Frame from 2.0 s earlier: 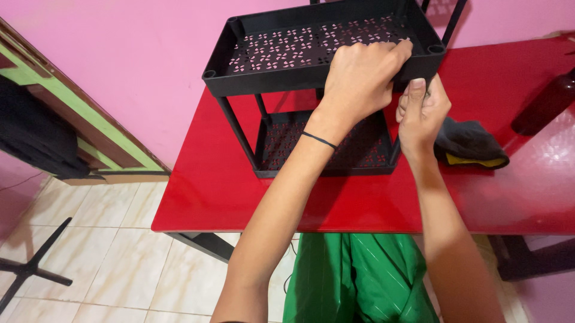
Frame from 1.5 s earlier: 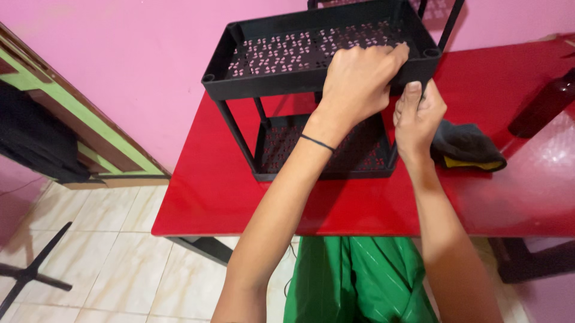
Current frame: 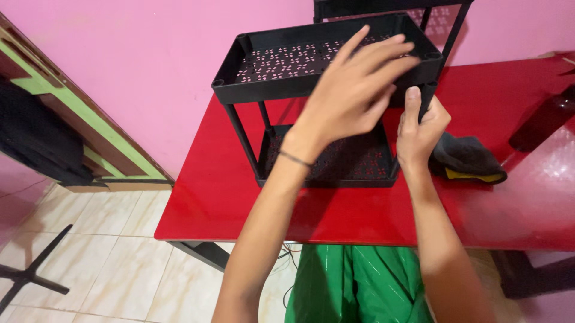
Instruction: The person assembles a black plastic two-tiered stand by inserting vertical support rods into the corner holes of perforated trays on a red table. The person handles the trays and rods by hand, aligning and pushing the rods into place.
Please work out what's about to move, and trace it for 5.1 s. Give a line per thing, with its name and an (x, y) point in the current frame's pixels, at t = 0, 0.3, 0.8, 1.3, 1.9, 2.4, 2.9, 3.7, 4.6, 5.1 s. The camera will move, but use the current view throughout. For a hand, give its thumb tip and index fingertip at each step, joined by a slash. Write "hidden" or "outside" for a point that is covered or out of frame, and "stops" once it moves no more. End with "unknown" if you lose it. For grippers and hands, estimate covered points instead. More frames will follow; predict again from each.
black perforated tray: (314, 59) (325, 56) (325, 53) (329, 55) (323, 75) (303, 86) (316, 82) (336, 68) stops
black base tray with support rods: (337, 159) (324, 153) (327, 148) (331, 146) (326, 156) (291, 175) (317, 179) (341, 189) (345, 187) (344, 184)
left hand: (385, 90)/(412, 60) (234, 99)/(215, 81) (244, 122)/(258, 122) (264, 142)/(271, 135) (269, 166)/(287, 159) (314, 179)/(323, 169) (368, 166)/(365, 144) (368, 141)/(367, 87) (358, 129)/(351, 112) (360, 130)/(361, 105)
right hand: (414, 90)/(408, 113) (412, 87)/(409, 113) (414, 70)/(412, 90) (418, 65)/(416, 65) (387, 117)/(426, 87) (367, 123)/(380, 86) (388, 130)/(362, 127) (401, 130)/(395, 121) (401, 126)/(393, 120) (400, 125)/(393, 128)

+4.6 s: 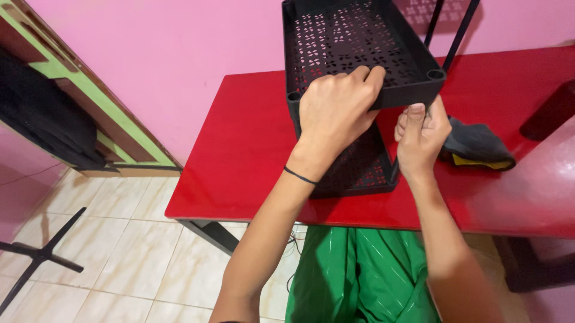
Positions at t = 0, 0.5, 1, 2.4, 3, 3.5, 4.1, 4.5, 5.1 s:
black perforated tray: (350, 43) (354, 40) (348, 45) (355, 40) (360, 32) (369, 68) (368, 23) (369, 25) (372, 20)
black base tray with support rods: (358, 166) (356, 163) (351, 164) (349, 141) (351, 134) (356, 166) (351, 134) (351, 134) (360, 132)
black two-tiered stand: (433, 25) (433, 25) (433, 25) (433, 25) outside outside (229, 40) (230, 43) (228, 34)
left hand: (373, 105)/(366, 87) (376, 106)/(378, 78) (393, 105)/(380, 82) (304, 31)/(318, 29) (304, 38)/(317, 44) (265, 31)/(274, 52) (175, 64)/(190, 83) (170, 63)/(170, 77) (426, 309)/(468, 271)
right hand: (418, 102)/(410, 97) (418, 101)/(409, 105) (413, 102)/(402, 100) (411, 106)/(402, 105) (413, 103)/(406, 108) (446, 122)/(430, 129) (431, 80)/(421, 93) (432, 87)/(422, 97) (433, 81)/(424, 83)

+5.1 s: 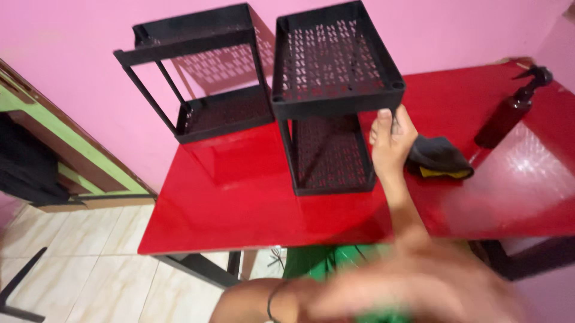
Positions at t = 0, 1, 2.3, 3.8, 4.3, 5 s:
black perforated tray: (331, 61) (331, 63) (334, 60) (329, 49) stops
black base tray with support rods: (331, 154) (333, 157) (332, 151) (345, 164) (337, 159) (334, 155)
left hand: (388, 299)/(417, 263) (287, 137)/(292, 130) (289, 135)/(296, 132) (366, 110)/(394, 70) (371, 109)/(412, 55) (366, 103)/(404, 65)
right hand: (386, 108)/(380, 110) (384, 108)/(378, 118) (388, 104)/(380, 105) (392, 106)/(386, 99) (390, 105)/(385, 109) (383, 104)/(381, 113)

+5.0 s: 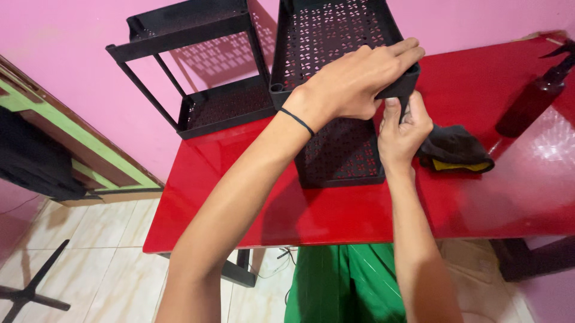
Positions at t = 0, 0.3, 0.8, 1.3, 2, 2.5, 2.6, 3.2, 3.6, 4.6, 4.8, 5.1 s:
black perforated tray: (332, 38) (335, 35) (336, 33) (340, 33) (340, 29) (331, 27) (330, 29) (334, 52) (348, 52) (383, 39) (379, 38) (339, 49)
black base tray with support rods: (340, 153) (340, 153) (345, 151) (346, 151) (340, 148) (342, 148) (344, 152) (336, 143) (341, 138) (362, 143) (364, 148) (359, 153)
left hand: (374, 95)/(416, 50) (372, 95)/(414, 50) (377, 97)/(415, 35) (380, 95)/(420, 40) (373, 98)/(418, 42) (370, 88)/(410, 31) (374, 93)/(418, 24) unknown
right hand: (393, 95)/(391, 105) (389, 95)/(392, 108) (390, 93)/(388, 97) (397, 97)/(395, 102) (393, 95)/(391, 97) (390, 92)/(391, 91) (389, 91)/(392, 87) (388, 96)/(389, 87) (404, 86)/(401, 85) (406, 108)/(403, 97) (430, 98)/(420, 97) (436, 87)/(425, 89)

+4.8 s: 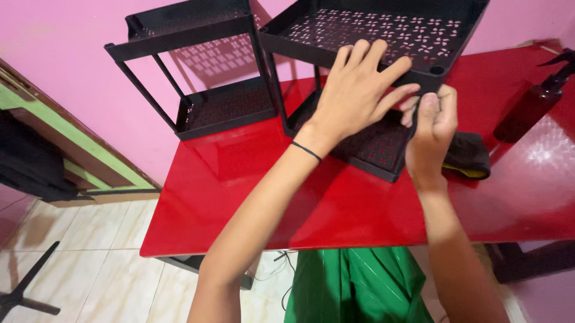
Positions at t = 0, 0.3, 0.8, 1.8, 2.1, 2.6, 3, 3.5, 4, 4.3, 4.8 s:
black perforated tray: (382, 31) (341, 42) (337, 45) (336, 41) (337, 41) (330, 44) (347, 38) (360, 37) (395, 35) (374, 36) (361, 33)
black base tray with support rods: (364, 144) (358, 148) (354, 142) (352, 139) (351, 140) (351, 137) (335, 131) (350, 124) (350, 132) (358, 110) (358, 145)
left hand: (414, 89)/(408, 60) (401, 92)/(426, 53) (417, 88)/(462, 41) (410, 84)/(457, 39) (416, 89)/(455, 49) (413, 79)/(453, 25) (276, 59)/(241, 27) (300, 145)/(275, 110) (383, 177)/(363, 130) (371, 143)/(373, 115) (390, 83)/(390, 46)
right hand: (431, 94)/(420, 93) (437, 83)/(425, 85) (432, 79)/(424, 78) (433, 76)/(421, 76) (435, 79)/(424, 73) (434, 76)/(425, 64) (446, 59)/(433, 61) (438, 67)/(479, 37) (402, 97)/(386, 78) (419, 85)/(393, 107) (424, 73)/(394, 87)

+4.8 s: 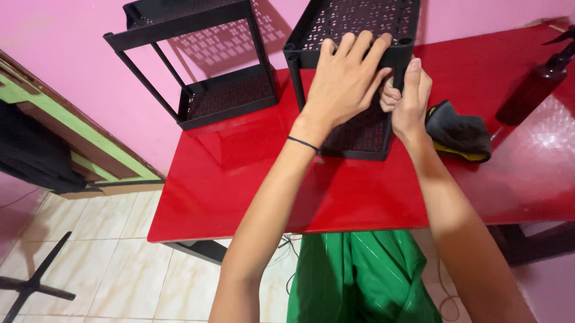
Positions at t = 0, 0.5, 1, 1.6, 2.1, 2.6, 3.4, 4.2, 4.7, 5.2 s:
black perforated tray: (359, 20) (356, 23) (356, 20) (358, 22) (364, 3) (364, 10) (309, 37) (267, 118) (285, 149) (293, 157)
black base tray with support rods: (358, 133) (361, 135) (361, 138) (359, 138) (357, 129) (350, 127) (367, 111) (371, 113) (371, 114) (378, 112)
left hand: (388, 69)/(388, 32) (396, 64)/(404, 20) (396, 66)/(405, 18) (392, 68)/(405, 22) (397, 42)/outside (378, 57)/(398, 21) (332, 88)/(341, 70) (286, 197)/(287, 186) (304, 209)/(312, 197) (317, 214)/(322, 202)
right hand: (422, 60)/(393, 74) (412, 67)/(398, 69) (410, 65)/(395, 68) (410, 66)/(392, 72) (411, 62)/(398, 82) (413, 59)/(400, 78) (431, 58)/(418, 69) (421, 58)/(417, 64) (418, 61)/(413, 70) (422, 76)/(415, 82)

